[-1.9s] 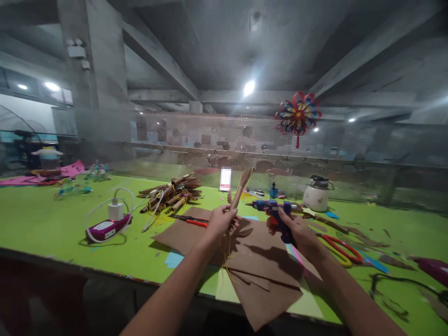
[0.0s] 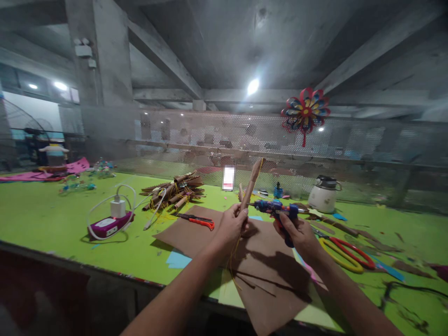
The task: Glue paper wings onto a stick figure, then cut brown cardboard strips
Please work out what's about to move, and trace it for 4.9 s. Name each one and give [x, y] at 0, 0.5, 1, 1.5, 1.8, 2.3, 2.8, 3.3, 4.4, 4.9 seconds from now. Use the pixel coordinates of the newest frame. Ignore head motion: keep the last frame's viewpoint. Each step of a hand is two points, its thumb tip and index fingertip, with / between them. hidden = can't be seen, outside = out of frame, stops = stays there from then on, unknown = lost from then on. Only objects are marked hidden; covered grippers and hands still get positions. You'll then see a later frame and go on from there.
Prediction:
brown paper stick figure with yellow string: [247, 196] [247, 196] [247, 197] [247, 197] [246, 196] [247, 196] [246, 197] [239, 191] [242, 203] [249, 207]
leaf-shaped brown paper wing: [250, 232] [250, 232] [250, 232] [250, 232] [250, 232] [250, 232] [250, 232] [250, 232] [248, 223] [259, 218]
left hand: [251, 209]/[248, 212] [249, 211]/[249, 212] [248, 211]/[248, 211] [247, 212]/[248, 211] [247, 211]/[247, 212] [250, 211]/[248, 213] [249, 209]/[245, 214] [242, 208]/[240, 210] [241, 216]/[242, 218] unknown
right hand: [281, 216]/[283, 235] [281, 216]/[282, 235] [279, 216]/[286, 235] [278, 217]/[287, 235] [279, 218]/[283, 237] [278, 217]/[275, 232] [277, 218]/[273, 233] [275, 225]/[278, 223] [257, 223]/[251, 226] [262, 219]/[262, 224]

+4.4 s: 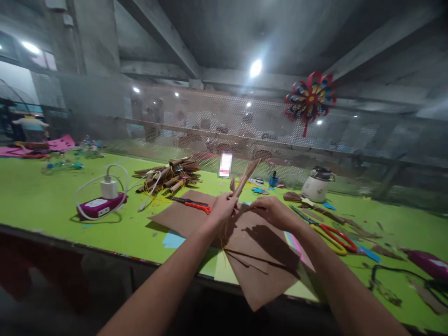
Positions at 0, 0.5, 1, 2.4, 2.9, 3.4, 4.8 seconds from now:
brown paper stick figure with yellow string: [239, 189] [246, 192] [252, 196] [252, 194] [251, 193] [252, 194] [247, 184]
leaf-shaped brown paper wing: [246, 207] [256, 203] hidden hidden hidden hidden [262, 187]
right hand: [253, 208]/[246, 211] [258, 205]/[258, 209] [258, 204]/[258, 208] [255, 202]/[255, 207] [255, 202]/[253, 205] [254, 201]/[253, 205] [253, 189]/[252, 193]

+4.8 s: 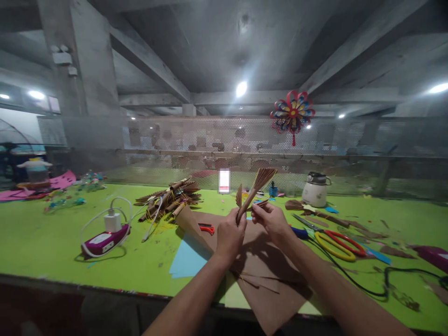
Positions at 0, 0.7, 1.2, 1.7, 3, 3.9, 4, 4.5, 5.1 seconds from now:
brown paper stick figure with yellow string: [248, 201] [248, 200] [248, 199] [257, 205] [250, 205] [246, 205] [242, 202] [223, 202] [222, 209]
leaf-shaped brown paper wing: [260, 203] [261, 204] [259, 202] [269, 202] [259, 199] [254, 200] [249, 198] [226, 191] [226, 195]
left hand: [244, 216]/[243, 212] [243, 216]/[243, 215] [244, 217]/[241, 212] [254, 223]/[252, 220] [249, 212]/[252, 212] [246, 211]/[247, 213] [242, 209]/[242, 210] [223, 202]/[226, 202] [221, 203]/[224, 203]
right hand: [253, 206]/[254, 209] [253, 206]/[253, 210] [255, 202]/[253, 206] [258, 202]/[258, 205] [258, 207]/[257, 211] [257, 207]/[255, 207] [258, 205]/[254, 207] [231, 236]/[232, 241] [227, 249]/[228, 259]

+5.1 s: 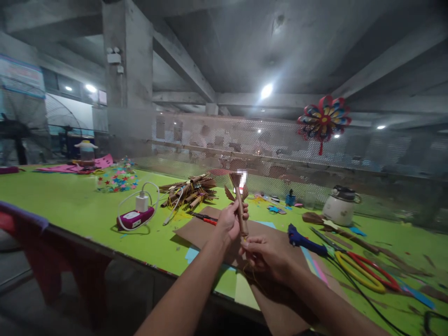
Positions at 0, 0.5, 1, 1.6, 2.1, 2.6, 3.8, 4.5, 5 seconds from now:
brown paper stick figure with yellow string: [240, 206] [241, 212] [240, 218] [248, 227] [248, 230] [245, 230] [250, 230] stops
leaf-shaped brown paper wing: [245, 193] [245, 194] [244, 201] [254, 207] [255, 221] [251, 221] stops
left hand: [239, 200]/[242, 201] [240, 203]/[243, 202] [242, 211]/[244, 211] [253, 218]/[252, 223] [255, 220]/[249, 231] [250, 219]/[241, 228] unknown
right hand: [243, 244]/[242, 255] [238, 254]/[242, 270] outside [274, 218]/[273, 229] [267, 233]/[269, 244] [270, 228]/[269, 237] [281, 214]/[278, 229] [278, 218]/[277, 231] [296, 205]/[295, 211]

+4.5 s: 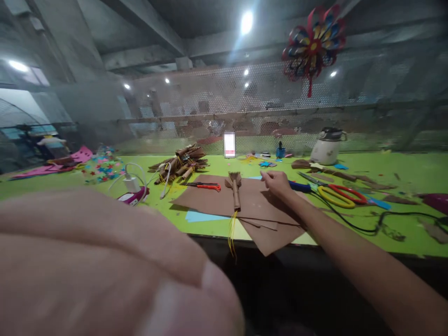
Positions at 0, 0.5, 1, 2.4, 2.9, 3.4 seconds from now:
medium brown cardboard sheet: [270, 235] [270, 235] [270, 235] [270, 235] [266, 222] [270, 228]
small brown cardboard piece: [264, 224] [264, 224] [264, 224] [264, 224] [259, 195] [261, 195]
right hand: [261, 172]/[262, 183] [278, 157]/[277, 162] [255, 173]/[256, 173] [292, 228]/[283, 211] [287, 249]/[273, 236] [294, 242]/[282, 226]

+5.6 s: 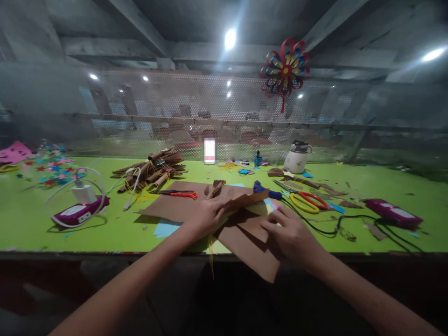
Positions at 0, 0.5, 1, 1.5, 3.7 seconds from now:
medium brown cardboard sheet: [252, 247] [262, 247] [262, 247] [256, 206] hidden
small brown cardboard piece: [253, 227] [252, 229] [252, 229] [250, 200] hidden
left hand: [227, 207]/[234, 205] [234, 231]/[234, 219] unknown
right hand: [279, 231]/[265, 230] [298, 226]/[287, 221] [292, 270]/[281, 246] [282, 219]/[272, 218] [286, 208]/[276, 192]

